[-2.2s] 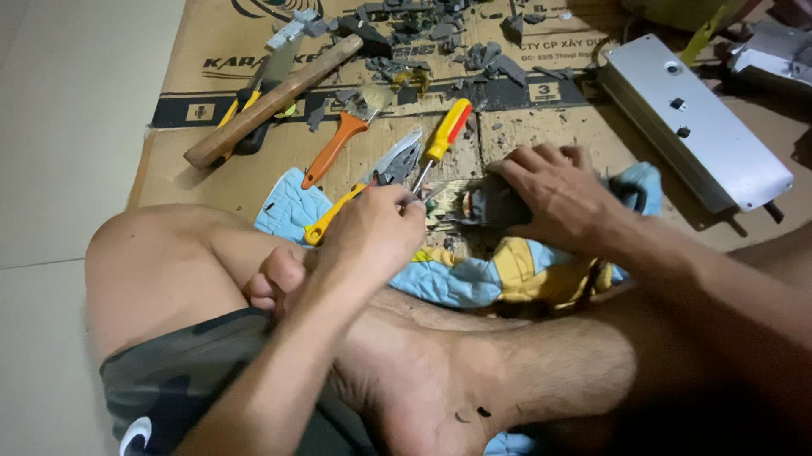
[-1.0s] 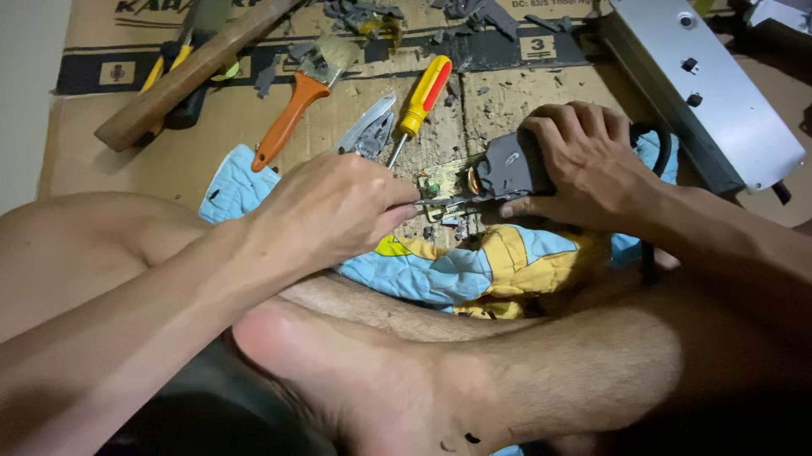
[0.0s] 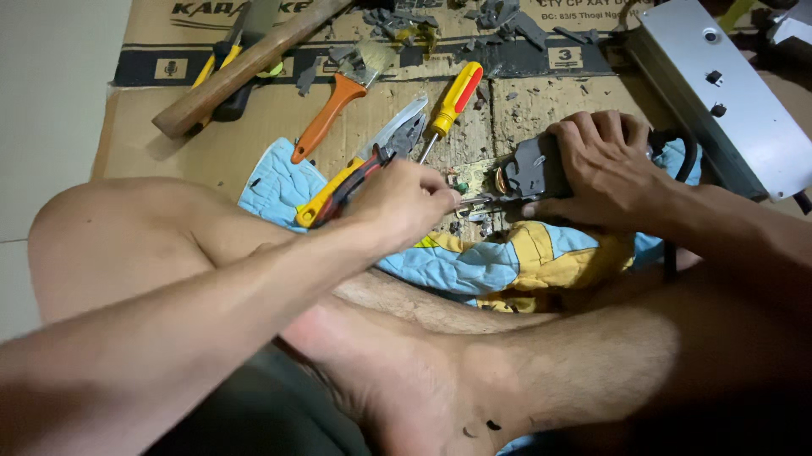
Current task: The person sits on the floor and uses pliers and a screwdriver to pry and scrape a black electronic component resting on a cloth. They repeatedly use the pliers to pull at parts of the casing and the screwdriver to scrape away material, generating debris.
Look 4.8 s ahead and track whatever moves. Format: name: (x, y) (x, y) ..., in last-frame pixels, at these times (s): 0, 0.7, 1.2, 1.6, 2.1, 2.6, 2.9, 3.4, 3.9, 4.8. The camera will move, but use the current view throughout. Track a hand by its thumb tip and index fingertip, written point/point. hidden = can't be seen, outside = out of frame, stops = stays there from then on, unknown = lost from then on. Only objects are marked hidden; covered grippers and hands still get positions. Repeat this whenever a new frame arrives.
black electronic component with exposed circuit board: (535, 168) (537, 166) (543, 159) (537, 164) (540, 166) (538, 168) (543, 164) (537, 126) (519, 161) (514, 156)
small metal-shaft prying screwdriver: (462, 203) (485, 204) (469, 193) (457, 185) (472, 180) (487, 175) (471, 202) (467, 166) hidden hidden
left hand: (456, 211)/(459, 222) (484, 222)/(494, 250) (479, 180)/(499, 207) (466, 204)/(447, 203) (473, 239)/(474, 230) (485, 199)/(490, 215) (472, 233)/(473, 241) (459, 184)/(454, 185) (469, 186)/(473, 199) (482, 185)/(474, 154)
right hand: (526, 219)/(553, 135) (523, 212)/(557, 135) (524, 200)/(564, 127) (516, 212)/(552, 132) (517, 214)/(556, 135) (516, 215)/(553, 137) (520, 214)/(557, 134) (508, 162)/(575, 105) (482, 201)/(541, 149) (500, 209)/(543, 152)

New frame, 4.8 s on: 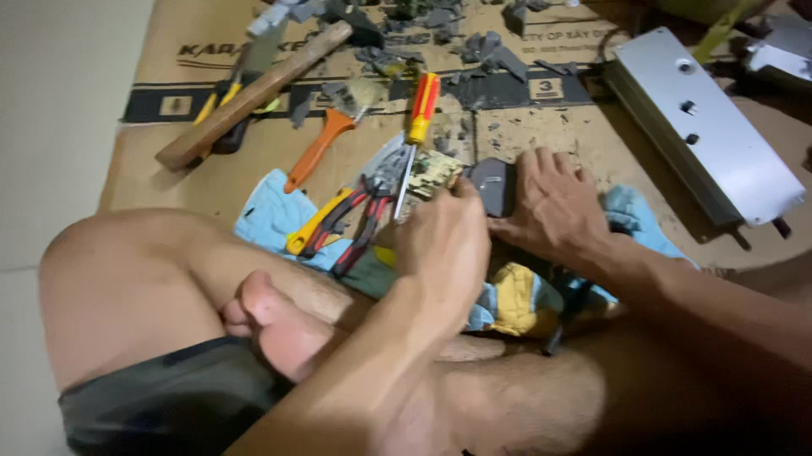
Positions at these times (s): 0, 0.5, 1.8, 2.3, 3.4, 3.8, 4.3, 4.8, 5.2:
black electronic component with exposed circuit board: (492, 187) (493, 192) (499, 200) (505, 196) (506, 180) (508, 180) (490, 229) (500, 215) (493, 211)
small metal-shaft prying screwdriver: hidden (454, 194) (439, 210) (482, 210) (492, 190) (484, 183) (457, 227) hidden hidden
left hand: (459, 218)/(453, 188) (446, 236)/(462, 197) (435, 230)/(443, 218) (461, 231)/(466, 240) (491, 216)/(485, 197) (476, 214)/(487, 197) (442, 247)/(445, 248) (478, 229)/(479, 243) (468, 247)/(474, 233)
right hand: (486, 235)/(525, 179) (471, 232)/(525, 182) (529, 147)/(557, 132) (503, 232)/(544, 178) (501, 220)/(547, 172) (500, 226)/(545, 175) (499, 274)/(526, 214) (499, 269)/(528, 208) (497, 259)/(526, 202)

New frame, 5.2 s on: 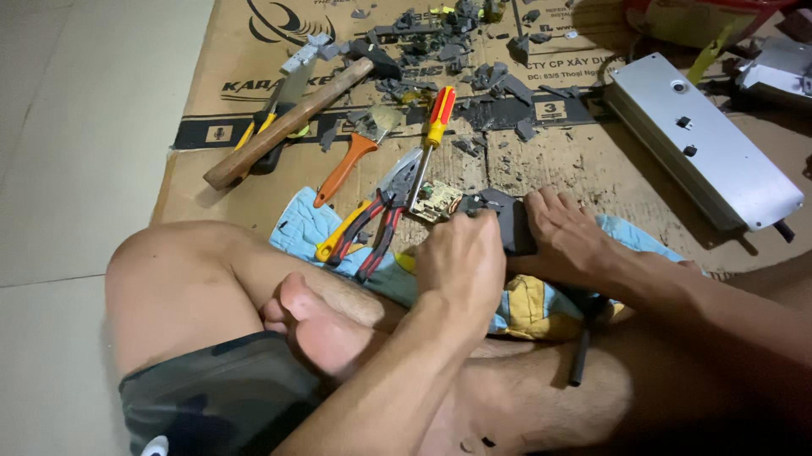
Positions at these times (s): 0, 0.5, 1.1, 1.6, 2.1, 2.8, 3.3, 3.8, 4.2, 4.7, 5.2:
black electronic component with exposed circuit board: (502, 220) (449, 270) (481, 228) (492, 230) (484, 225) (490, 221) (489, 225) (499, 221) stops
small metal-shaft prying screwdriver: hidden hidden (445, 219) (452, 208) (458, 199) (461, 200) (449, 210) (435, 222) (435, 231) (438, 221) (439, 219)
left hand: (480, 250)/(486, 239) (473, 159)/(471, 179) (439, 231)/(442, 227) (443, 220)/(443, 231) (466, 185)/(455, 181) (454, 216)/(466, 222) (422, 194)/(428, 194) (424, 225)/(434, 225) (413, 232)/(421, 238) (414, 221)/(430, 209) (432, 207)/(432, 199)
right hand: (507, 269)/(535, 216) (465, 314)/(464, 242) (497, 275)/(518, 209) (493, 275)/(520, 211) (491, 274)/(515, 218) (483, 266)/(516, 209) (479, 273)/(517, 211) (502, 265)/(536, 201) (508, 269)/(533, 201) (504, 267)/(532, 199) (498, 267)/(529, 203)

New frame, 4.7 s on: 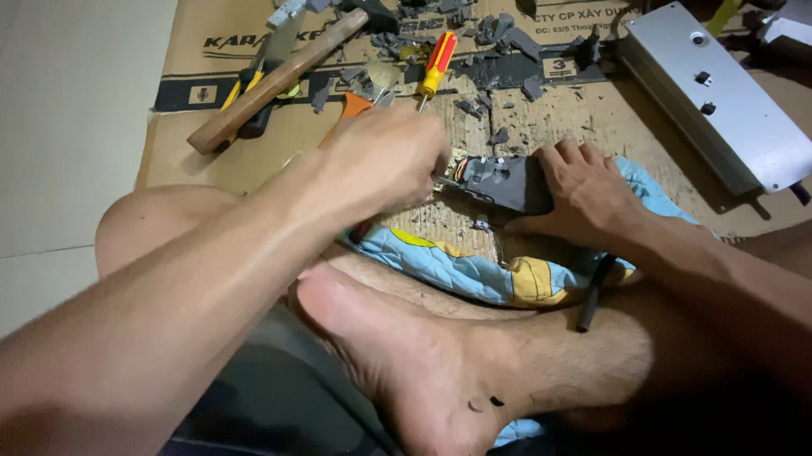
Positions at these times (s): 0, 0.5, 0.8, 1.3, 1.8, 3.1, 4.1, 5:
black electronic component with exposed circuit board: (505, 182) (501, 183) (512, 185) (505, 178) (504, 179) (503, 180) (497, 171) (486, 174)
left hand: (415, 181)/(432, 169) (434, 168)/(433, 160) (454, 200)/(465, 210) (438, 191)/(436, 185) (459, 242)/(455, 223) (447, 232)/(451, 235) (435, 198)/(452, 189) (460, 213)/(439, 187)
right hand: (507, 232)/(537, 162) (501, 233)/(535, 166) (505, 233)/(536, 164) (507, 233)/(539, 161) (507, 230)/(538, 162) (507, 230)/(541, 167) (489, 213)/(535, 169) (457, 210)/(526, 188)

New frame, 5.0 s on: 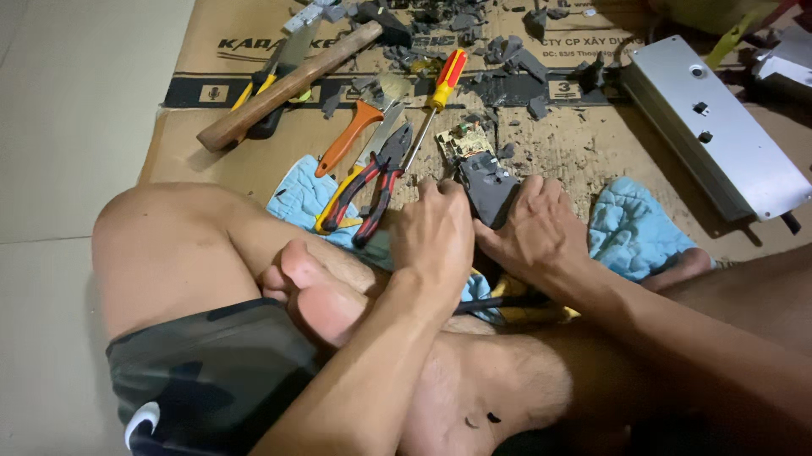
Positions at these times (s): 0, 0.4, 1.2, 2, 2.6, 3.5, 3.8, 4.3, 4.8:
black electronic component with exposed circuit board: (488, 187) (489, 185) (509, 186) stops
left hand: (462, 224)/(442, 197) (447, 216)/(443, 199) (427, 197)/(440, 200) (432, 197)/(443, 195) (438, 200)/(446, 203) (447, 196)/(459, 201) (443, 199)/(455, 199) (434, 193)/(446, 204) (440, 194)/(452, 201)
right hand: (458, 221)/(527, 203) (462, 219)/(524, 204) (508, 234)/(549, 183) (511, 235)/(547, 180) (513, 237)/(549, 187) (512, 234)/(546, 185) (510, 237)/(548, 186) (513, 234)/(545, 184) (515, 231)/(546, 180)

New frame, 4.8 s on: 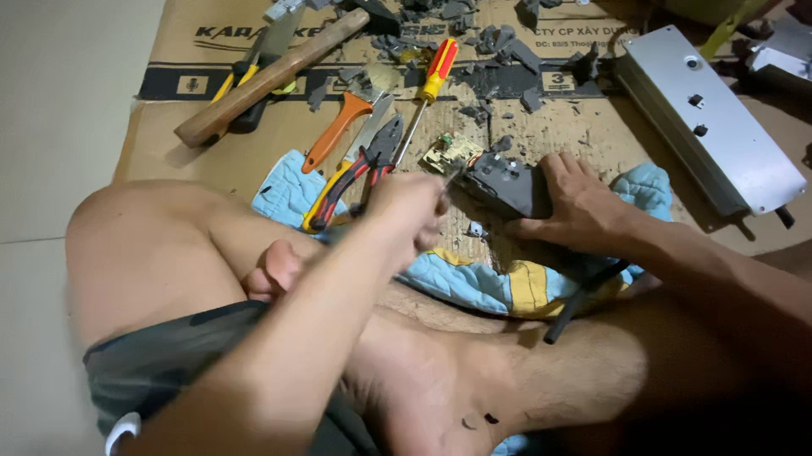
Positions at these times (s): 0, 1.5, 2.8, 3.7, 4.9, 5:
small metal-shaft prying screwdriver: (449, 180) hidden (468, 211) (480, 202) (459, 194) (458, 206)
left hand: (433, 191)/(445, 197) (453, 242)/(448, 242) (458, 224)/(455, 241) (478, 215)/(478, 233) (454, 206)/(455, 218) (457, 220)/(454, 223)
right hand: (509, 227)/(540, 175) (500, 231)/(537, 169) (506, 230)/(534, 170) (510, 228)/(532, 172) (483, 224)/(524, 169) (482, 225)/(522, 170)

